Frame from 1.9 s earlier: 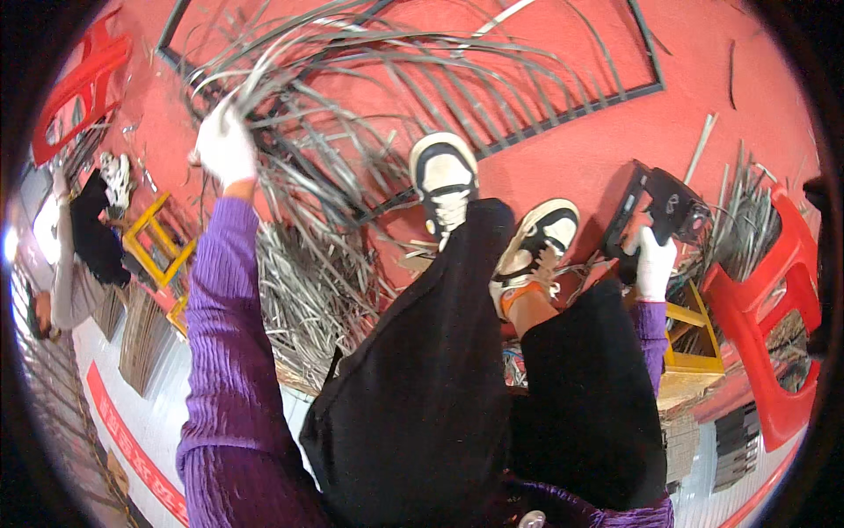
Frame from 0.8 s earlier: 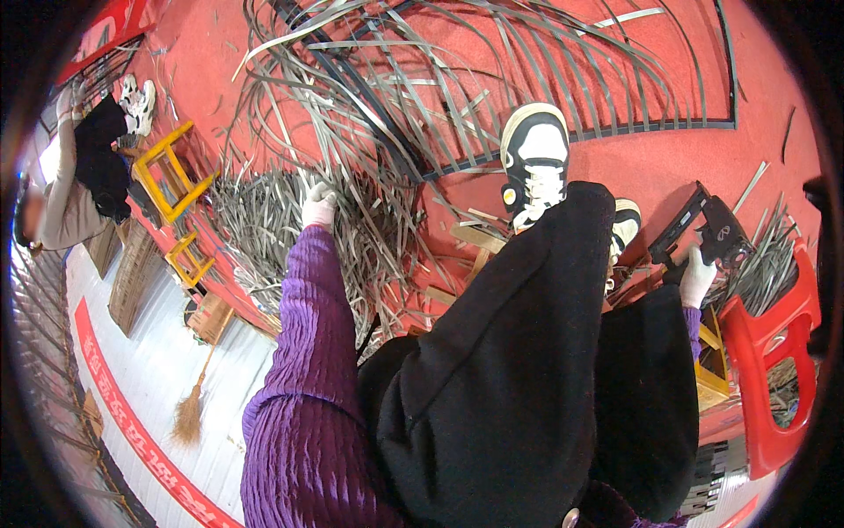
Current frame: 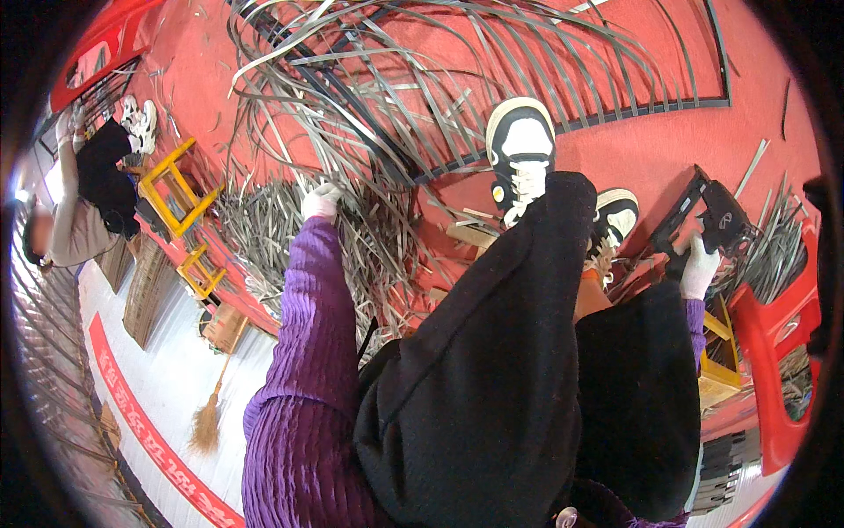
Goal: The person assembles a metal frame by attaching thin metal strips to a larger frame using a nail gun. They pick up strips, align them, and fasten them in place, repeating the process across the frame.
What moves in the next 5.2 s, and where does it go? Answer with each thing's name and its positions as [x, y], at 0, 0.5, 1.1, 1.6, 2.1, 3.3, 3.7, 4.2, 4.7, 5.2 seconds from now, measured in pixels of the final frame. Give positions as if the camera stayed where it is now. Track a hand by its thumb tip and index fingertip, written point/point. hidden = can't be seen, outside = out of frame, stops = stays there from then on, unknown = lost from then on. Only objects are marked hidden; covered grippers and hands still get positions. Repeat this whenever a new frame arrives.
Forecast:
black pneumatic nail gun: [712, 218] [708, 218] [710, 213] [740, 182] [737, 170] [736, 166] [736, 165] [736, 185] [751, 357] [707, 400]
thin gray strip: [316, 181] [149, 97] outside outside outside outside outside [667, 19] hidden hidden
left hand: [336, 195]/[333, 191] [248, 34]/[241, 29] [692, 82]/[682, 76] [694, 80]/[686, 72] [693, 80]/[689, 74] [694, 81]/[687, 72] [693, 83]/[685, 73] [691, 6]/outside unknown
right hand: [695, 236]/[692, 240] [684, 230]/[678, 237] [683, 225]/[679, 229] [709, 191]/[701, 204] [706, 179]/[702, 188] [704, 177]/[700, 184] [705, 177]/[700, 186] [708, 201]/[706, 209] [715, 365]/[713, 366] [689, 397]/[711, 406]

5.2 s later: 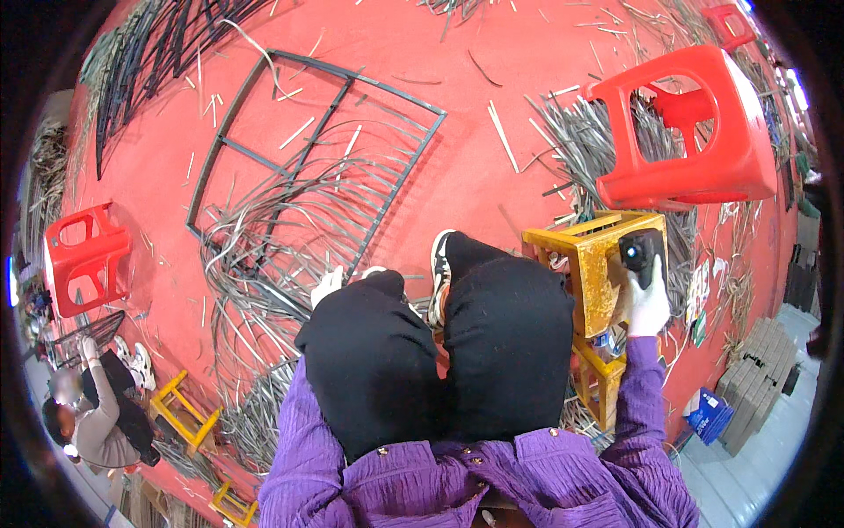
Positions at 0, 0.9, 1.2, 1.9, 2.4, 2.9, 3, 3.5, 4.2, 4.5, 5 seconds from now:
black pneumatic nail gun: [640, 255] [640, 269] [640, 269] [640, 269] [640, 269] [640, 269] [640, 269] [640, 269] [640, 269] [640, 269] [651, 274]
dark metal frame with attached strips: [310, 172] [199, 153] [275, 169] [362, 132] [361, 127] [298, 172] stops
thin gray strip: hidden hidden hidden hidden [305, 401] [353, 512] [343, 516] [422, 83] [604, 132] [612, 151] outside
left hand: [352, 302]/[349, 290] [74, 282]/[72, 268] [119, 274]/[112, 264] [262, 400]/[256, 394] [311, 394]/[313, 397] [348, 522]/[358, 513] [295, 512]/[302, 500] unknown
right hand: [633, 276]/[659, 254] [554, 238]/[574, 201] [565, 205]/[585, 165] [653, 66]/[591, 51] [656, 63]/[618, 54] [368, 522]/[334, 503] outside/[360, 511] [703, 264]/[695, 204] [587, 275]/[543, 249] [590, 256]/[545, 250] [623, 266]/[639, 245]

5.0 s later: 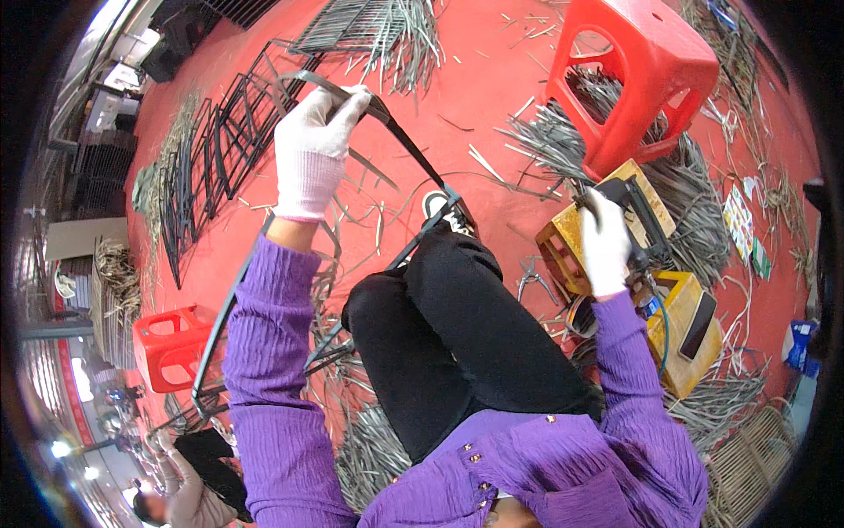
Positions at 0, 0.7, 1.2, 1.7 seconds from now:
black pneumatic nail gun: [629, 211] [572, 173] [470, 151] [473, 153]
thin gray strip: [330, 87] [320, 66] [327, 66] [331, 66]
left hand: [357, 101]/[358, 93] [352, 78]/[340, 88] [354, 79]/[340, 89] [356, 81]/[347, 83]
right hand: [587, 215]/[593, 191] [559, 219]/[561, 212] [452, 205]/[450, 174] [449, 213]/[446, 178]

